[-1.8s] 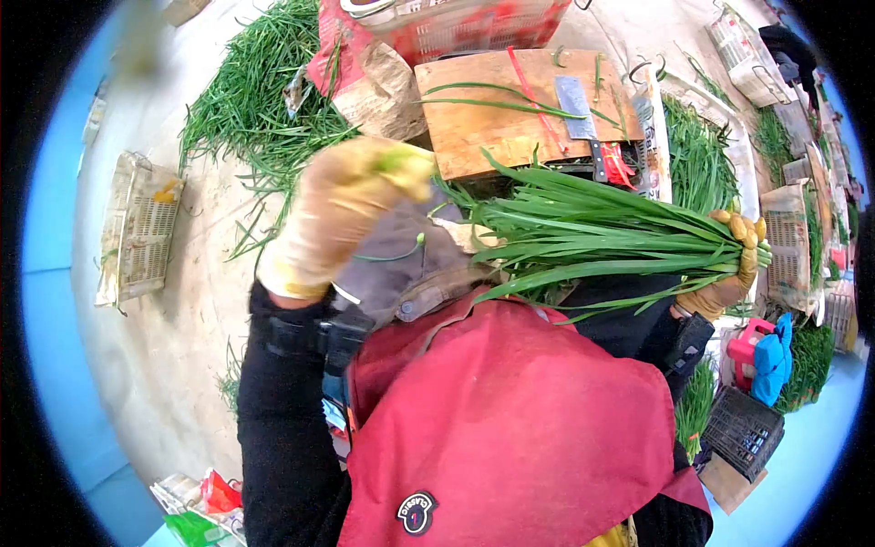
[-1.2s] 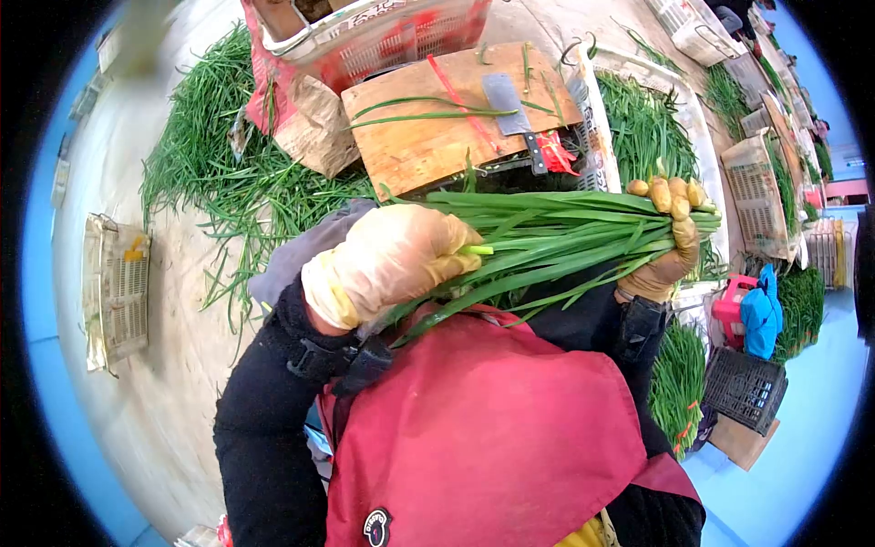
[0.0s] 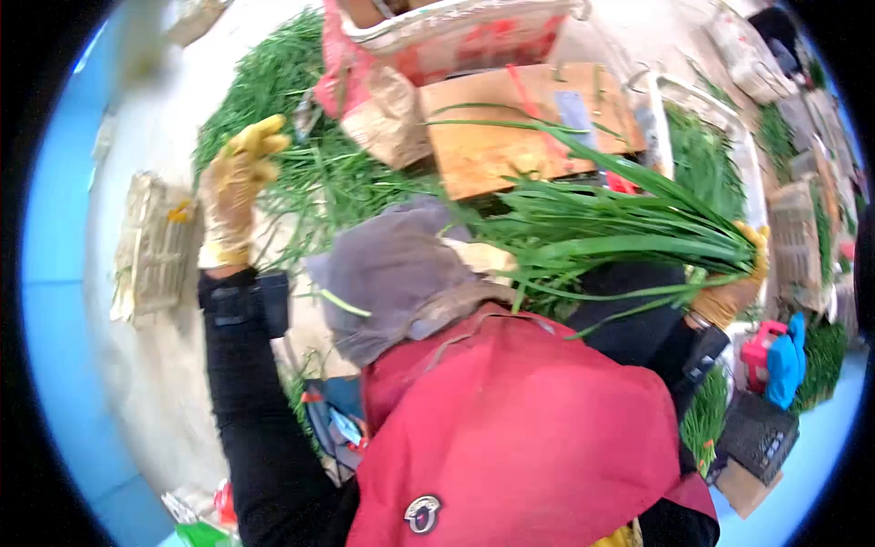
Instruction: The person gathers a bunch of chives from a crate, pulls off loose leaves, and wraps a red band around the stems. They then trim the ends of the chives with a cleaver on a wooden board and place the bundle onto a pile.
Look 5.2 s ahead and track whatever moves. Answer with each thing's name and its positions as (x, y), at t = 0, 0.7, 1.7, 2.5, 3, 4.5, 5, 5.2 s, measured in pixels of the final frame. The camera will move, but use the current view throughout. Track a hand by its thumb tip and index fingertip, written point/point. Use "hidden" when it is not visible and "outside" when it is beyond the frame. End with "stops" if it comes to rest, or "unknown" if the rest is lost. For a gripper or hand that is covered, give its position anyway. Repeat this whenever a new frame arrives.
bunch of green chives: (622, 230) (613, 212) (560, 190) (491, 123) (490, 142) (526, 125) (509, 126) (509, 126)
left hand: (255, 137)/(273, 124) (188, 363)/(191, 361) (555, 259)/(538, 112) (522, 100)/(529, 79) (530, 153)/(537, 89) (585, 146)/(583, 96) (585, 157)/(573, 118) (582, 157)/(574, 123)
right hand: (758, 242)/(752, 223) (745, 221)/(729, 197) (663, 146)/(644, 121) (707, 138)/(701, 124) (684, 128)/(677, 115) (710, 267)/(722, 272) (687, 266)/(725, 260) (698, 269)/(728, 260)

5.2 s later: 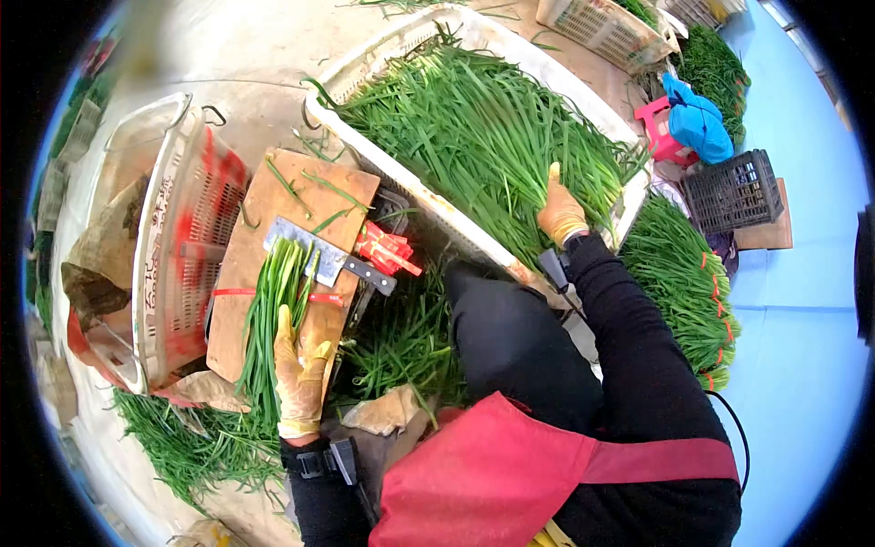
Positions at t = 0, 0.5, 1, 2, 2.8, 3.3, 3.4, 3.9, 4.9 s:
bunch of green chives: (522, 148) (558, 140) (516, 181) (405, 260) (263, 490) (283, 512) (287, 513) outside (339, 521)
left hand: (326, 344)/(289, 311) (455, 242)/(451, 220) (529, 261)/(516, 268) (409, 336)/(439, 202) outside/(182, 497) outside outside outside outside
right hand: (543, 210)/(562, 164) (567, 205)/(557, 191) (527, 231)/(518, 221) (548, 321)/(506, 274) (447, 424)/(409, 404) (429, 436)/(394, 431) (430, 444)/(392, 437) outside/(303, 536) (360, 485)/(364, 496)

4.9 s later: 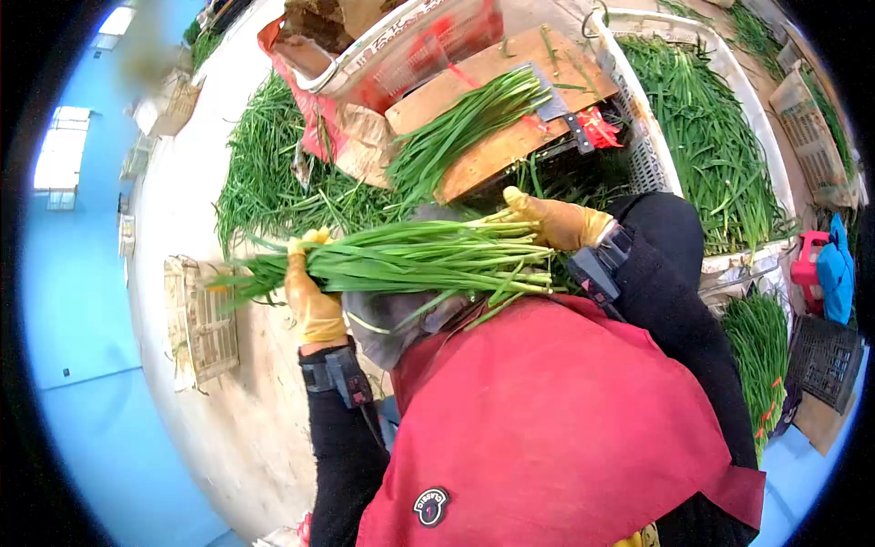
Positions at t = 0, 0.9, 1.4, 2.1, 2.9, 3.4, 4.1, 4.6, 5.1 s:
bunch of green chives: (403, 260) (375, 272) (374, 274) (360, 278) (369, 274) (368, 273) (372, 269) (365, 279) (367, 277)
left hand: (293, 247)/(312, 236) (291, 304)/(304, 292) (290, 310)/(304, 299) (285, 312)/(297, 298) (288, 297)/(301, 286) (284, 298)/(298, 285) (287, 303)/(300, 292) (280, 310)/(291, 298) (281, 309)/(292, 297)
right hand: (504, 191)/(470, 233) (542, 187)/(515, 191) (461, 265)/(455, 261) (468, 272)/(473, 259) (451, 254)/(450, 266) (448, 259)/(437, 248) (546, 228)/(550, 224) (501, 194)/(493, 203) (482, 212)/(471, 208)

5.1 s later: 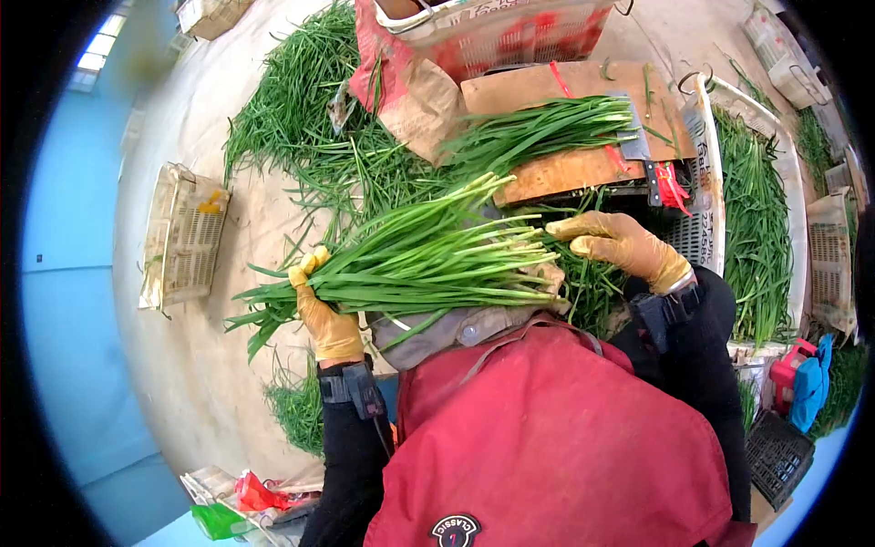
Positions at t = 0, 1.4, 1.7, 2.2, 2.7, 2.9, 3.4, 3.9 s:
bunch of green chives: (403, 264) (377, 281) (381, 279) (401, 270) (405, 266) (403, 271) (393, 272) (396, 274)
left hand: (290, 273)/(307, 261) (279, 283)/(300, 276) (273, 284)/(292, 277) (291, 262)/(308, 254) (289, 259)/(309, 253) (291, 260)/(310, 255) (283, 264)/(304, 257) (278, 280)/(294, 272)
right hand: (578, 248)/(558, 234) (465, 245)/(483, 245) (574, 246)/(581, 248) (494, 222)/(475, 199) (509, 216)/(483, 184) (504, 216)/(495, 211) (470, 219)/(474, 206) (601, 217)/(595, 223)

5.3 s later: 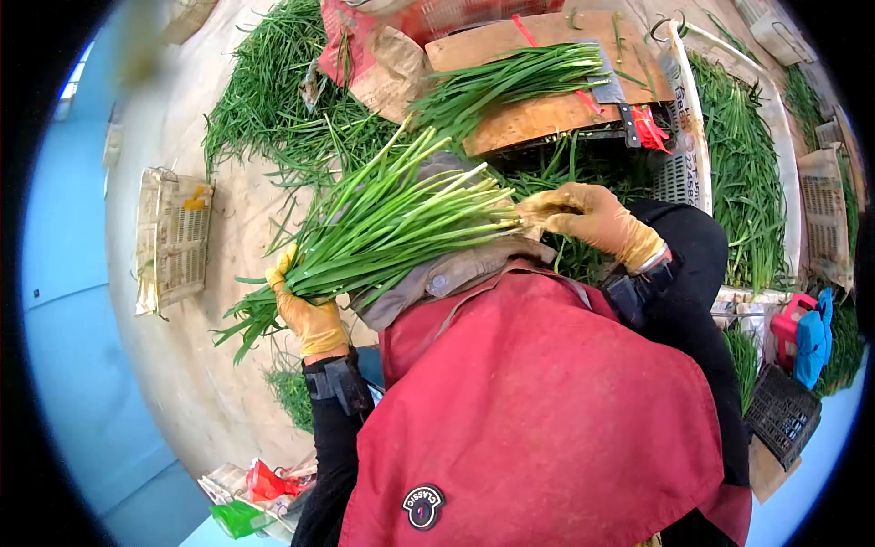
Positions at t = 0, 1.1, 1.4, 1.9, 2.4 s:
left hand: (269, 274)/(281, 257) (255, 280)/(273, 263) (249, 281)/(267, 262) (256, 270)/(276, 253) (258, 284)/(277, 263)
right hand: (550, 224)/(536, 213) (557, 199)/(549, 196) (479, 212)/(473, 198) (528, 189)/(521, 179) (519, 192)/(514, 181)

